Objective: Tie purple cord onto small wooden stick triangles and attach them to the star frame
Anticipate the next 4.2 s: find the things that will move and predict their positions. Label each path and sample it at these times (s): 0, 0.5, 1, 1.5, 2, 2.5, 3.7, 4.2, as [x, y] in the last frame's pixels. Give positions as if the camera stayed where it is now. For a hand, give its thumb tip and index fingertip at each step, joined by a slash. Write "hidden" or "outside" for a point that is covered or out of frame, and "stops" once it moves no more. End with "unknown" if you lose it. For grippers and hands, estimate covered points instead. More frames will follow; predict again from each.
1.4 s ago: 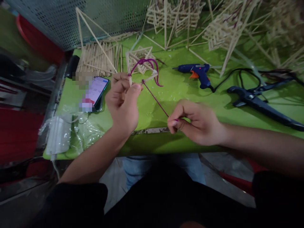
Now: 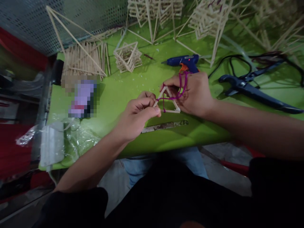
small wooden stick triangle with purple cord: [168, 101] [167, 103] [164, 99] [156, 90] [161, 98] [162, 100] [158, 94] [156, 93]
left hand: [159, 109]/[155, 117] [159, 111]/[156, 117] [158, 110]/[154, 115] [152, 101]/[150, 106] [161, 107]/[158, 113] [162, 112]/[157, 117] [158, 103]/[148, 109] [152, 102]/[144, 110]

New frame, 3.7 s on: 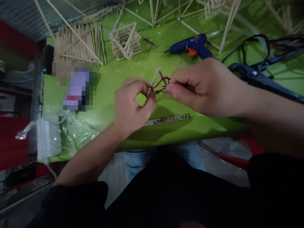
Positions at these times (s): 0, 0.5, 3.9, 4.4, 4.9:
small wooden stick triangle with purple cord: [159, 83] [156, 82] [146, 71] [142, 68] [142, 67]
left hand: [158, 94]/[147, 101] [152, 93]/[143, 101] [143, 81]/[138, 89] [139, 77]/[136, 87] [142, 76]/[139, 85]
right hand: [166, 89]/[190, 96] [166, 89]/[199, 94] unknown

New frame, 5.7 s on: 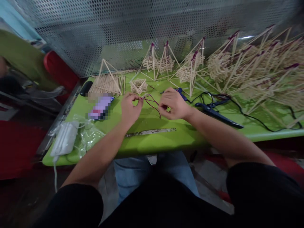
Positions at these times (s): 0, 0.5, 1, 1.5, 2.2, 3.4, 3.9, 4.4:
small wooden stick triangle with purple cord: [146, 100] [141, 93] [152, 101] [129, 87] [144, 94] [151, 99] [179, 87] [175, 97]
left hand: [141, 100]/[141, 101] [136, 93]/[135, 97] [142, 99]/[145, 95] [121, 88]/[121, 90] [140, 95]/[140, 94] [147, 103]/[145, 105] [139, 98]/[136, 93] [141, 96]/[137, 72]
right hand: [159, 107]/[164, 109] [160, 110]/[169, 109] [150, 99]/[150, 106] unknown

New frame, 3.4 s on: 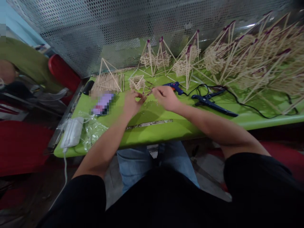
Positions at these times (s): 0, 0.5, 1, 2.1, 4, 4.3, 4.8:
small wooden stick triangle with purple cord: [148, 93] [174, 80] [171, 90] [163, 106] stops
star-shaped wooden stick frame: [137, 82] [137, 82] [137, 82] [151, 75] [152, 98] [143, 91] [139, 93]
left hand: [145, 97]/[143, 100] [137, 93]/[134, 89] [140, 92]/[135, 69] [145, 97]/[138, 83] [150, 107]/[148, 93] [143, 104]/[138, 93] [161, 124]/[158, 106]
right hand: [154, 89]/[161, 96] [172, 70]/[179, 78] [171, 83]/[176, 89] [152, 87]/[156, 82] outside [224, 106]/[217, 110] [198, 106]/[190, 112]

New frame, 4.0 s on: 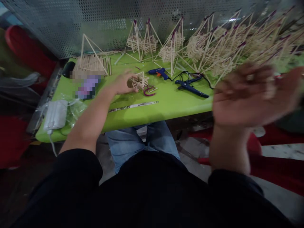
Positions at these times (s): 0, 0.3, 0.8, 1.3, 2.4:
star-shaped wooden stick frame: [139, 82] [130, 75] [126, 75] stops
left hand: [137, 91]/[135, 78] [131, 88]/[126, 78] [147, 100]/[145, 86] [158, 117]/[150, 119] [139, 101]/[139, 100]
right hand: [261, 72]/[251, 78] [197, 86]/[191, 88] [178, 85]/[171, 90] [181, 97]/[170, 111] [158, 90]/[157, 101]

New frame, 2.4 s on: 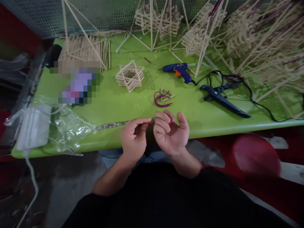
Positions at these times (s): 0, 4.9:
left hand: [149, 120]/[149, 118] [132, 80]/[127, 56]

